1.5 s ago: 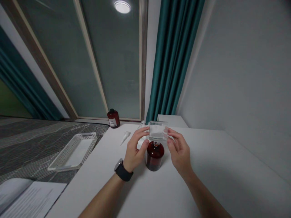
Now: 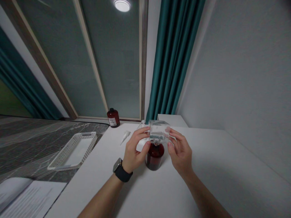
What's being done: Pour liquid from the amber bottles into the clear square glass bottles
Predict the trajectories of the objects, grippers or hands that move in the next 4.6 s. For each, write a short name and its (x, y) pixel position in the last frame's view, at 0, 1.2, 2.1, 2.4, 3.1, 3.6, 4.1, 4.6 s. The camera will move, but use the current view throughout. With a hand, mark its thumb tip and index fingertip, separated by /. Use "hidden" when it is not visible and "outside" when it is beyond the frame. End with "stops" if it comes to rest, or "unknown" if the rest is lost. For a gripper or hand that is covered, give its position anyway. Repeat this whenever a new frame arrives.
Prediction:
clear square glass bottle: (158, 131) (159, 132) (159, 132) (159, 132) (156, 131) (157, 131) (166, 136) (168, 140)
left hand: (149, 141)/(151, 137) (149, 141)/(151, 136) (149, 144)/(153, 134) (149, 145)/(153, 134) (147, 131)/(151, 124) (145, 129)/(150, 126) (159, 164)/(154, 138) (152, 158)/(151, 139)
right hand: (169, 142)/(168, 135) (170, 142)/(169, 136) (169, 145)/(170, 138) (169, 145)/(169, 139) (165, 136)/(164, 129) (163, 132)/(164, 125) (171, 134)/(170, 134) (172, 138)/(173, 133)

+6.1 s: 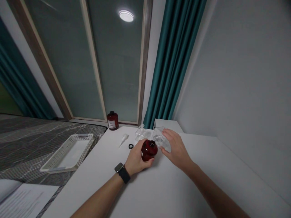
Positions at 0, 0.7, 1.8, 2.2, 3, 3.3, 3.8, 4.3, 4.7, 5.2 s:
clear square glass bottle: (161, 138) (156, 129) (150, 127) (149, 126) (146, 126) (144, 126) (143, 126) (155, 132) (161, 142) (165, 146)
amber bottle with white label: (149, 151) (147, 151) (146, 152) (145, 152) (144, 153) (143, 153) (143, 153) (145, 152) (151, 154) (151, 156)
right hand: (162, 145)/(160, 132) (163, 139)/(154, 133) (160, 134)/(149, 133) (160, 133)/(147, 132) (157, 134)/(146, 132) (156, 134)/(144, 132) (155, 135)/(143, 135) (161, 140)/(155, 125) (163, 144)/(163, 137) (164, 152)/(166, 140)

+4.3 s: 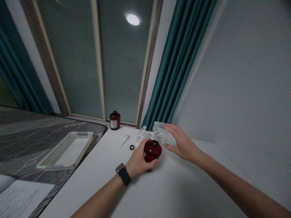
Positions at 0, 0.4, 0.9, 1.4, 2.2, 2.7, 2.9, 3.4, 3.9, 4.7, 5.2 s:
clear square glass bottle: (163, 134) (165, 145) (168, 149) (167, 149) (177, 143) stops
amber bottle with white label: (152, 153) (157, 155) (157, 157) (157, 159) (157, 159) (157, 159) (157, 159) (154, 158) (155, 159) (156, 161) (157, 162)
black bottle cap: (132, 147) (132, 147) (132, 147) (132, 147) (155, 154) (156, 157) (164, 153) (169, 149) (164, 145) (157, 149) (157, 150)
left hand: (156, 160)/(152, 140) (155, 165)/(155, 145) (154, 164)/(152, 142) (135, 150)/(136, 145) (159, 158)/(153, 153) (162, 164)/(156, 158) (153, 149)/(153, 147) (152, 156)/(154, 142) (154, 161)/(155, 145) (155, 161)/(156, 148) (156, 162)/(155, 150)
right hand: (166, 143)/(162, 128) (165, 147)/(166, 140) (165, 155)/(168, 143) (165, 154)/(167, 143) (161, 161)/(162, 155) (160, 165)/(158, 163) (167, 156)/(169, 153) (170, 150)/(170, 148) (167, 147)/(166, 145) (160, 151)/(158, 149) (162, 153)/(160, 150)

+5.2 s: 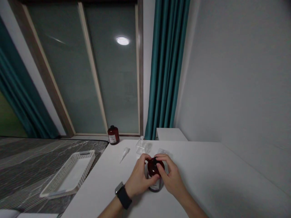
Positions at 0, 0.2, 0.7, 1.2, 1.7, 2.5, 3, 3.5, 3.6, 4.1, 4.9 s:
right hand: (159, 163)/(156, 161) (160, 163)/(157, 162) (163, 163)/(160, 163) (159, 163)/(159, 162) (157, 162)/(155, 159) (156, 161)/(152, 153) (154, 162)/(153, 160) stops

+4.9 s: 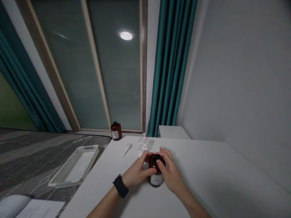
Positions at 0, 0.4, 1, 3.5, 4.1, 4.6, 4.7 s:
amber bottle with white label: (156, 170) (156, 171) (156, 171) (125, 133) stops
black bottle cap: (157, 157) (157, 158) (158, 158) (125, 124) stops
white pump dispenser top: (128, 149) (128, 149) (127, 147) (120, 148) (121, 148) stops
left hand: (156, 171)/(156, 158) (145, 152)/(146, 152) (128, 146)/(129, 148) (112, 147)/(116, 148) (112, 147)/(115, 148) (114, 149)/(117, 149) (114, 149)/(117, 150)
right hand: (157, 159)/(154, 157) (168, 152)/(163, 150) (161, 163)/(158, 156) (121, 128)/(122, 126) (122, 130)/(123, 124) (126, 129)/(123, 122) (127, 132)/(123, 127)

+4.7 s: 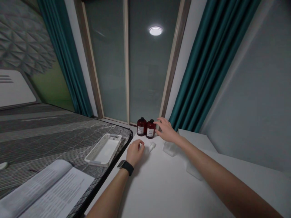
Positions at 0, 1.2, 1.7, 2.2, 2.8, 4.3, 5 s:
clear square glass bottle: (194, 170) (194, 170) (194, 170) (197, 169) (192, 181) stops
white pump dispenser top: (151, 146) (175, 161) (212, 165) (221, 164) (203, 172) (197, 172) (198, 173)
left hand: (142, 145)/(144, 145) (167, 163)/(169, 161) (198, 173)/(200, 159) (196, 172)/(197, 155) (193, 187)/(192, 162) (191, 187)/(190, 168) (191, 187)/(190, 168)
right hand: (156, 130)/(152, 124) (191, 178)/(188, 167) (225, 165)/(214, 159) (235, 164)/(225, 155) (206, 173)/(206, 158) (203, 186)/(196, 160) (199, 179)/(198, 159)

